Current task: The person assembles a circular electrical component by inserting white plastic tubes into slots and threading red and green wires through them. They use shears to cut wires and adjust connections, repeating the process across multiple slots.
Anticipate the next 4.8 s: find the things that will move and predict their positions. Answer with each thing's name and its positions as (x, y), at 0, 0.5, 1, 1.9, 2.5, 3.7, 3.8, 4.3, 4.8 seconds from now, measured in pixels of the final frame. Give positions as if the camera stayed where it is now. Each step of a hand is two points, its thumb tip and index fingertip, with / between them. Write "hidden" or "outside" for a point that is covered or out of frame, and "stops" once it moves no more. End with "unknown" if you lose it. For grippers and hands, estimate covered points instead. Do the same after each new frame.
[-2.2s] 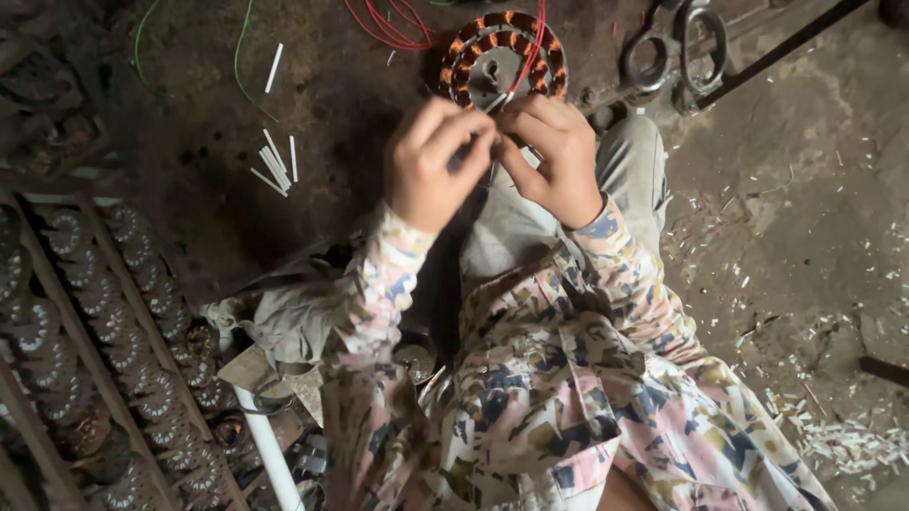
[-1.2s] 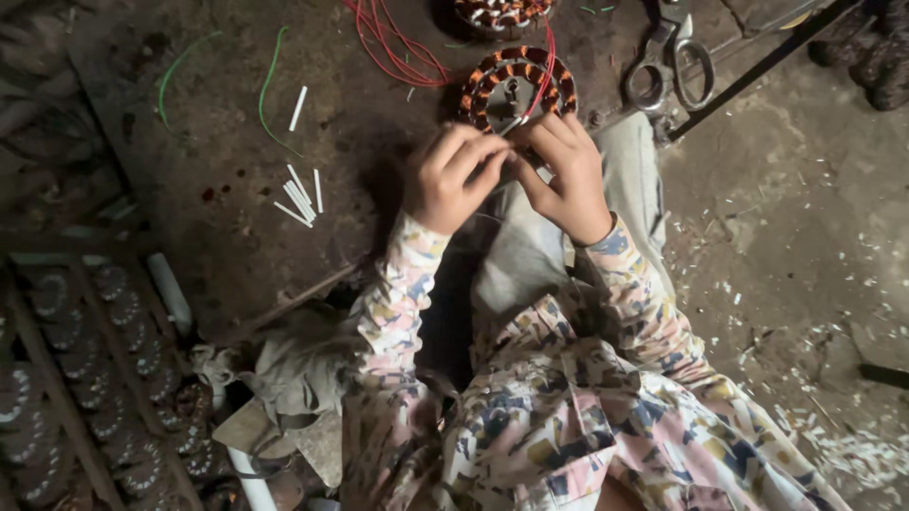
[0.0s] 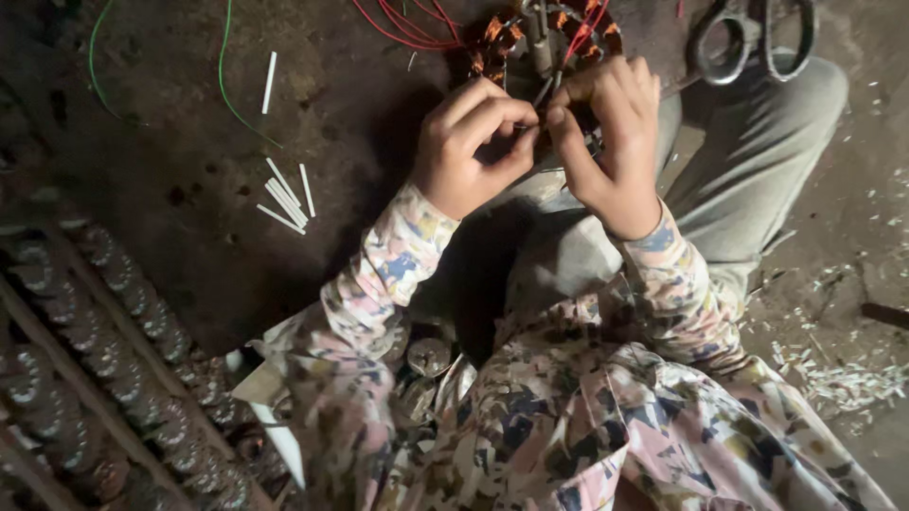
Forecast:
large metal shears: (750, 28) (750, 28) (750, 28) (750, 28) (750, 28) (750, 28) (750, 28) (794, 34) (737, 103)
green wire with white sleeve: hidden hidden hidden hidden hidden (597, 154) (595, 149) (647, 146) (636, 151)
left hand: (533, 130)/(529, 114) (546, 142)/(549, 132) (559, 146)/(560, 135) (563, 147)/(565, 133) (566, 143)/(565, 129) (567, 148)/(567, 134) (566, 147)/(567, 134) (567, 157)/(571, 141) (558, 157)/(556, 147)
right hand: (559, 116)/(568, 114) (565, 152)/(568, 147) (584, 129)/(591, 126) (581, 147)/(589, 137) (583, 148)/(590, 138) (620, 164)/(628, 141) (656, 145)/(674, 114) (785, 84)/(824, 55) (718, 176)/(739, 175)

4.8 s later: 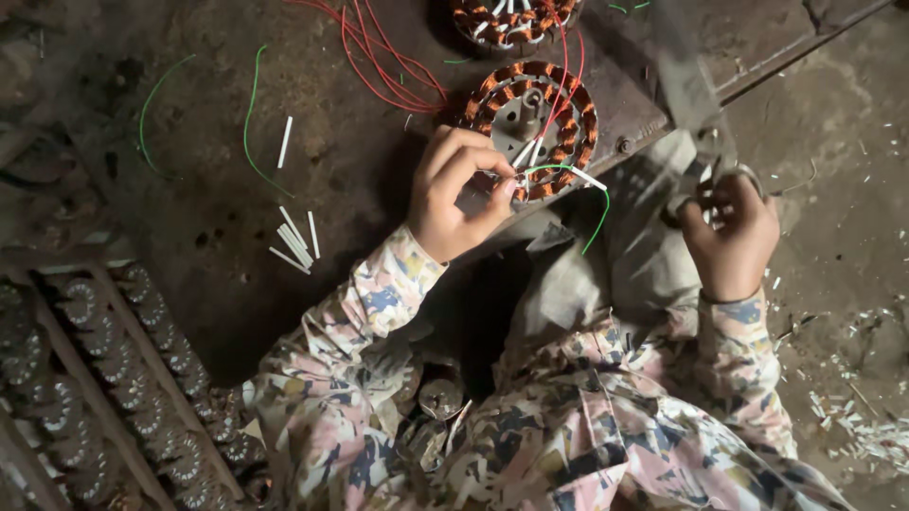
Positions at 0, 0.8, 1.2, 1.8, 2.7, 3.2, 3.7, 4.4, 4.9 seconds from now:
large metal shears: (700, 128) (708, 205) (734, 200) (561, 289) (572, 275) (574, 273) (568, 273) stops
right hand: (688, 200)/(709, 199) (706, 210)/(669, 211) (684, 252)/(666, 230) (560, 347)/(578, 315) (565, 322)/(583, 310) (574, 327)/(579, 318) (574, 336)/(573, 325) stops

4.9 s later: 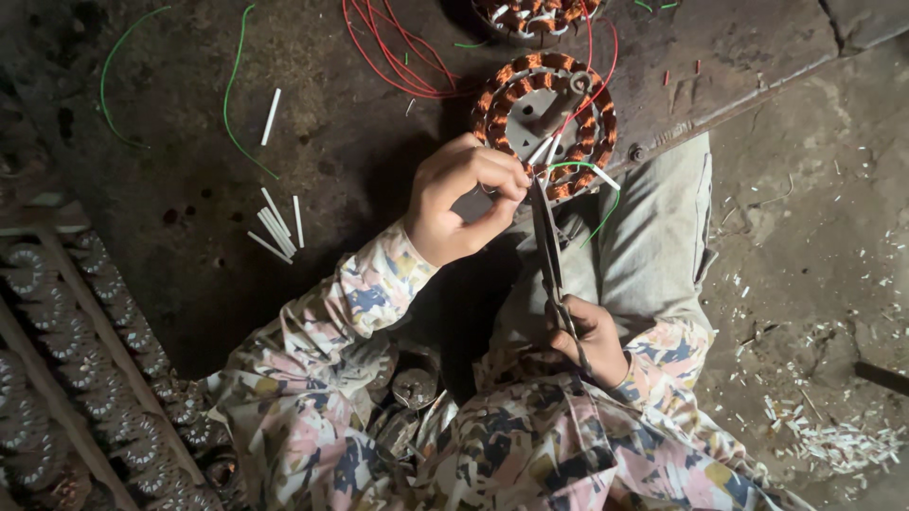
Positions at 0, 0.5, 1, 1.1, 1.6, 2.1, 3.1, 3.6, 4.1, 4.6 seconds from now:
right hand: (553, 341)/(555, 331) (554, 342)/(554, 330) (550, 333)/(562, 330) (550, 335)/(560, 330) (553, 333)/(556, 323) (552, 331)/(559, 326) (545, 338)/(546, 307) (552, 339)/(550, 308) stops

